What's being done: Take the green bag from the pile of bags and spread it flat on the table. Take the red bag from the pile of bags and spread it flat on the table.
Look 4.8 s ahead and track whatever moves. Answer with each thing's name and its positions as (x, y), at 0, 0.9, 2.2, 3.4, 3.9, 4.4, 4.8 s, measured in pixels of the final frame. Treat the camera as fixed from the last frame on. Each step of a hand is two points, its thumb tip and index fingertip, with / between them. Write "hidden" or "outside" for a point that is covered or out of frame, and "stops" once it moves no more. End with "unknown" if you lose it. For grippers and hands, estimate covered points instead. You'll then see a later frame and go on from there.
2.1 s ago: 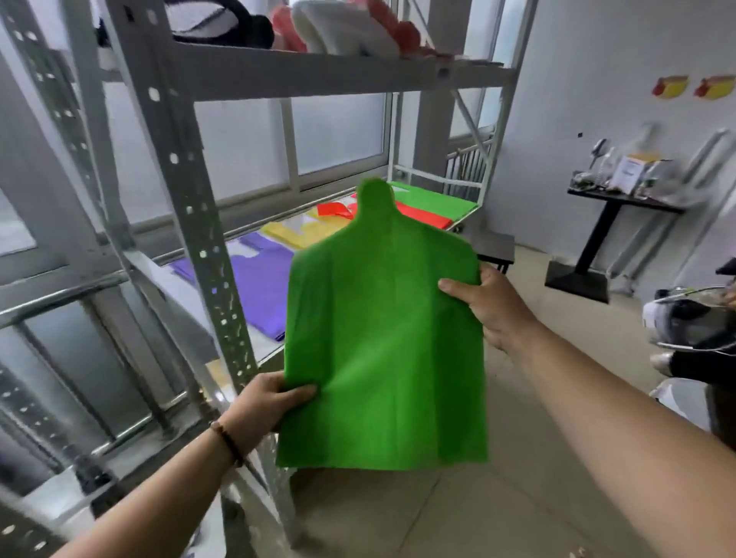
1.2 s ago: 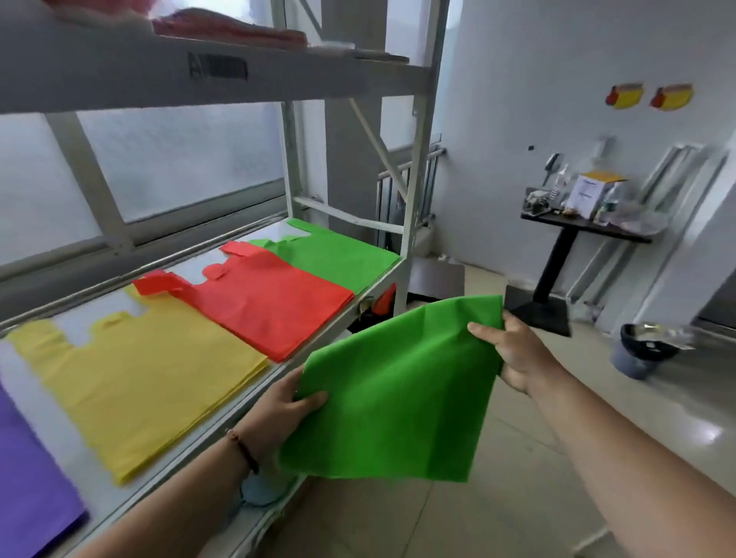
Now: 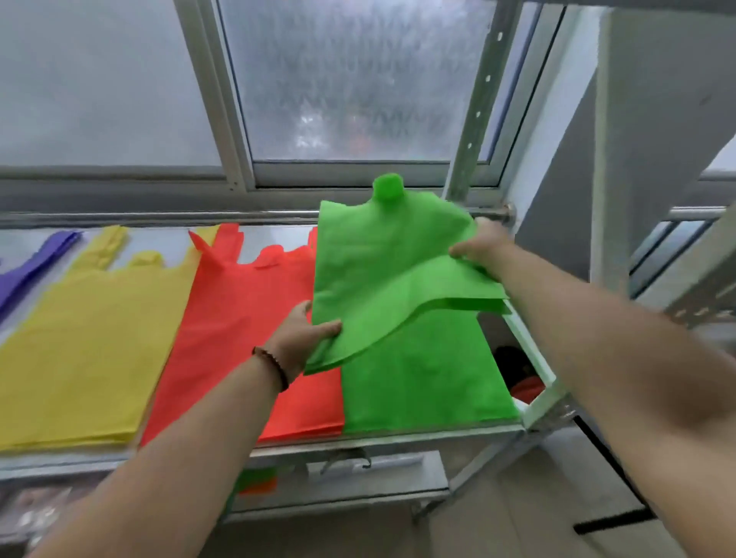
green fabric bag: (393, 270) (417, 335) (411, 354) (409, 355) (405, 348) (406, 348) (410, 329)
left hand: (339, 333)/(334, 313) (371, 389)/(352, 374) (364, 412)/(349, 419) (368, 262)/(369, 279) (361, 262)/(357, 229) (350, 298)/(339, 303) (355, 349)/(341, 338)
right hand: (451, 252)/(457, 233) (487, 375)/(496, 359) (490, 409)/(474, 395) (419, 267)/(422, 279) (423, 262)/(412, 264) (457, 298)/(457, 305) (478, 324)/(482, 314)

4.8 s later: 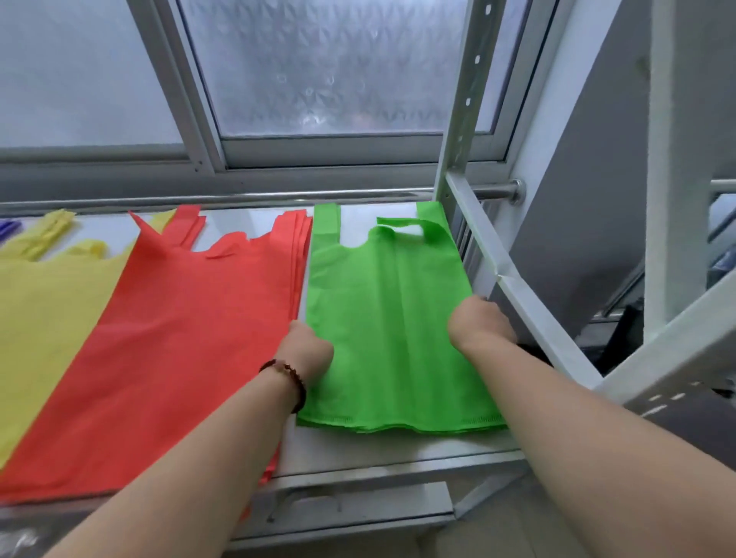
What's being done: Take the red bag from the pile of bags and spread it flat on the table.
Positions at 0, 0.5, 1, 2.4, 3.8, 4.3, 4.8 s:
green fabric bag: (393, 324) (400, 342) (400, 335) (375, 321) stops
stack of red fabric bags: (173, 345) (173, 345) (173, 345) (63, 383) (114, 417) (155, 419) (175, 408)
left hand: (323, 351)/(309, 337) (335, 377)/(321, 364) (340, 371)/(302, 347) (43, 467)/(77, 470) (106, 400)/(122, 404) (139, 284)/(136, 301) (150, 256)/(177, 252)
right hand: (481, 317)/(487, 304) (477, 319)/(477, 319) (504, 383)/(513, 347) (269, 429)/(259, 442) (248, 420)/(232, 425) (234, 297)/(235, 308) (244, 279)/(226, 284)

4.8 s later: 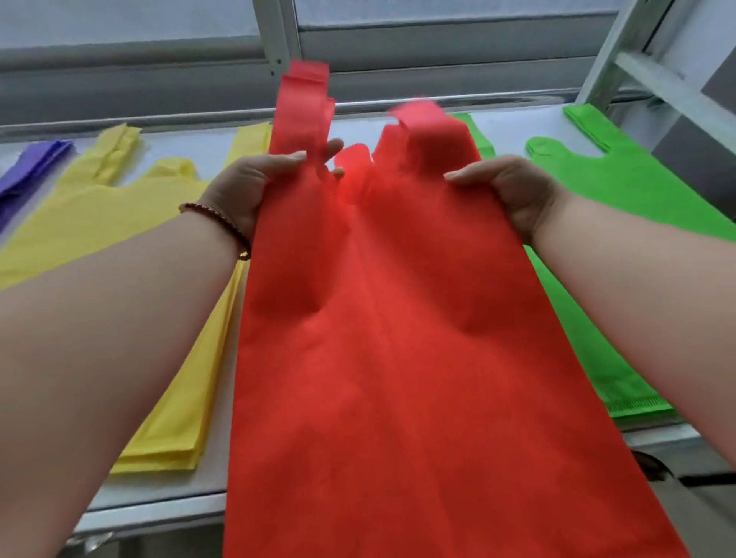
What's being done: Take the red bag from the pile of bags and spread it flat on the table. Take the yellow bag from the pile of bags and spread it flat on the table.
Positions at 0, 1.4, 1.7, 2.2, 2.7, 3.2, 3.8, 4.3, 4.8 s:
stack of red fabric bags: (403, 357) (404, 362) (408, 355) (408, 364) (406, 360) (409, 362) (405, 344) (398, 337) (393, 306)
left hand: (312, 155)/(343, 150) (311, 191)/(320, 188) (308, 191)/(316, 182) (307, 193)/(315, 184) (307, 198)/(310, 194) (311, 199)/(306, 196) (278, 302)/(281, 331) (318, 525)/(328, 484) (300, 429)/(296, 448)
right hand: (439, 185)/(424, 190) (431, 158)/(420, 174) (458, 167)/(435, 159) (467, 181)/(461, 164) (456, 202)/(453, 169) (452, 203)/(439, 177) (517, 271)/(524, 279) (551, 405)/(534, 414) (552, 424)/(578, 472)

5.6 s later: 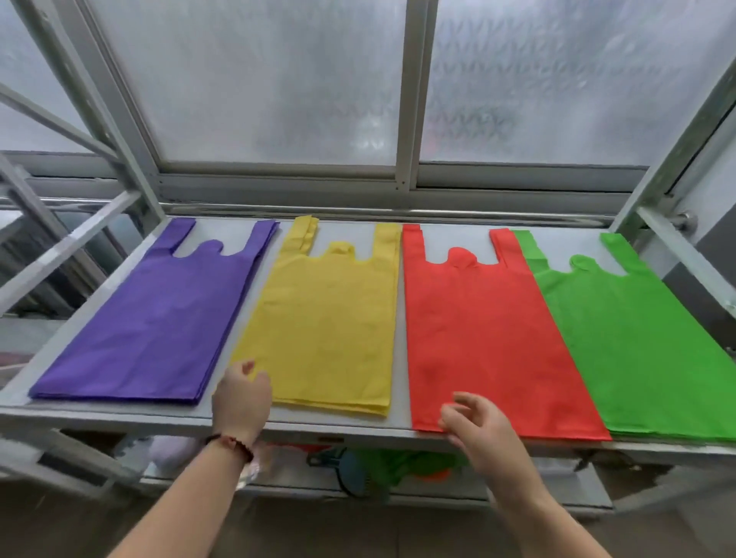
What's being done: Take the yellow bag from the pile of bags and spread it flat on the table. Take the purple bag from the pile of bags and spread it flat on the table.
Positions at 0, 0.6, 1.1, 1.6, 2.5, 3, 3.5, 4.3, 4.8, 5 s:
stack of yellow fabric bags: (328, 324) (315, 321) (316, 338) (338, 352) (324, 344) stops
stack of purple fabric bags: (161, 320) (161, 320) (161, 320) (161, 320) (161, 320) (161, 320) (164, 320) (201, 342) (202, 338) (203, 347)
left hand: (261, 376)/(253, 369) (272, 356)/(263, 367) (252, 386)/(249, 396) (284, 272)/(285, 282) (232, 406)/(235, 384) (67, 362)/(62, 372) (77, 356)/(83, 357) (140, 258)/(146, 250) (159, 239)/(158, 242) (147, 242)/(160, 235)
right hand: (442, 407)/(450, 393) (374, 362)/(364, 372) (379, 382)/(373, 403) (360, 295)/(367, 296) (377, 398)/(393, 371) (170, 367)/(201, 349) (182, 363)/(159, 367) (224, 273)/(219, 281) (231, 241)/(220, 242) (235, 246)/(232, 245)

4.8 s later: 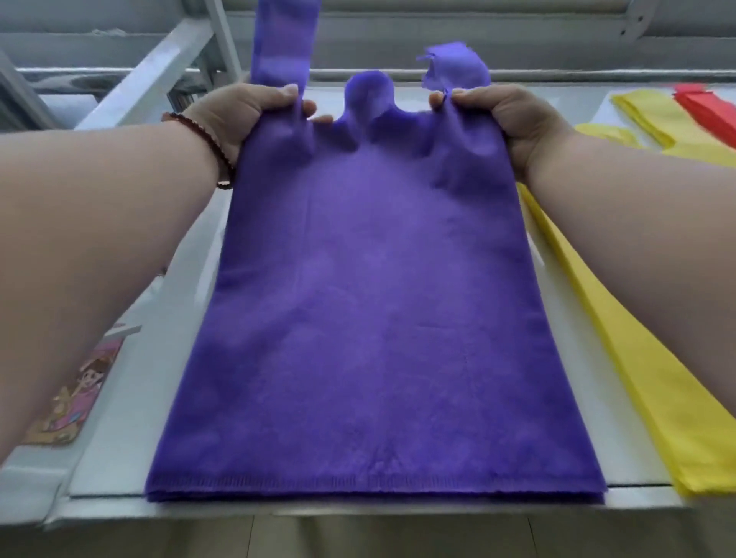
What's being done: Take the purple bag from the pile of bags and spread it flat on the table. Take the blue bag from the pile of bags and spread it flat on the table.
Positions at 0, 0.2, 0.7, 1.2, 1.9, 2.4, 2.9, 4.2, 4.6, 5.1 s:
stack of purple fabric bags: (374, 293) (372, 307) (377, 336) (404, 368) stops
left hand: (303, 103)/(315, 103) (267, 115)/(286, 104) (211, 397)/(192, 365) (154, 514)/(158, 494) unknown
right hand: (447, 104)/(430, 104) (440, 118)/(434, 116) (623, 402)/(578, 387) (639, 487)/(609, 452) unknown

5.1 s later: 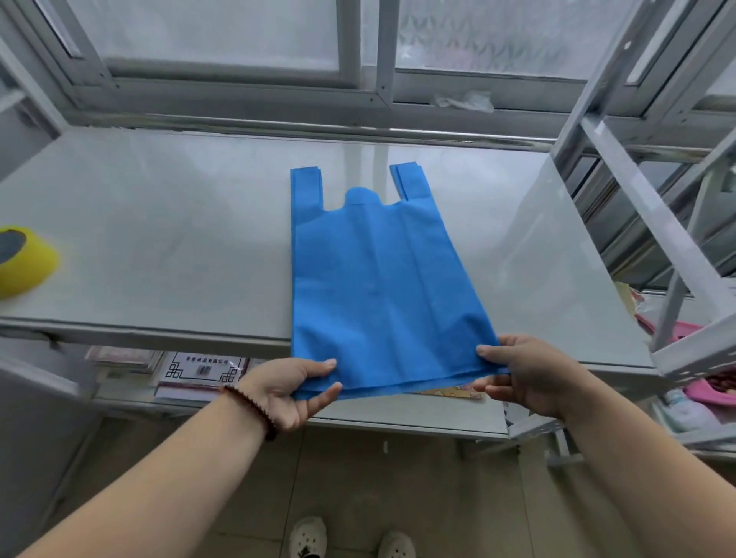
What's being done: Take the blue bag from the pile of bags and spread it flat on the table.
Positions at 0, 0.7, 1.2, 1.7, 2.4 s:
stack of blue fabric bags: (382, 290) (382, 303) (382, 285) (378, 273) (366, 252)
left hand: (339, 369)/(342, 371) (324, 227)/(327, 239) (315, 165)/(321, 151) (305, 223)/(304, 225) (277, 320)/(289, 315)
right hand: (474, 350)/(467, 354) (427, 230)/(424, 240) (431, 182)/(423, 185) (452, 246)/(444, 251) (452, 341)/(439, 336)

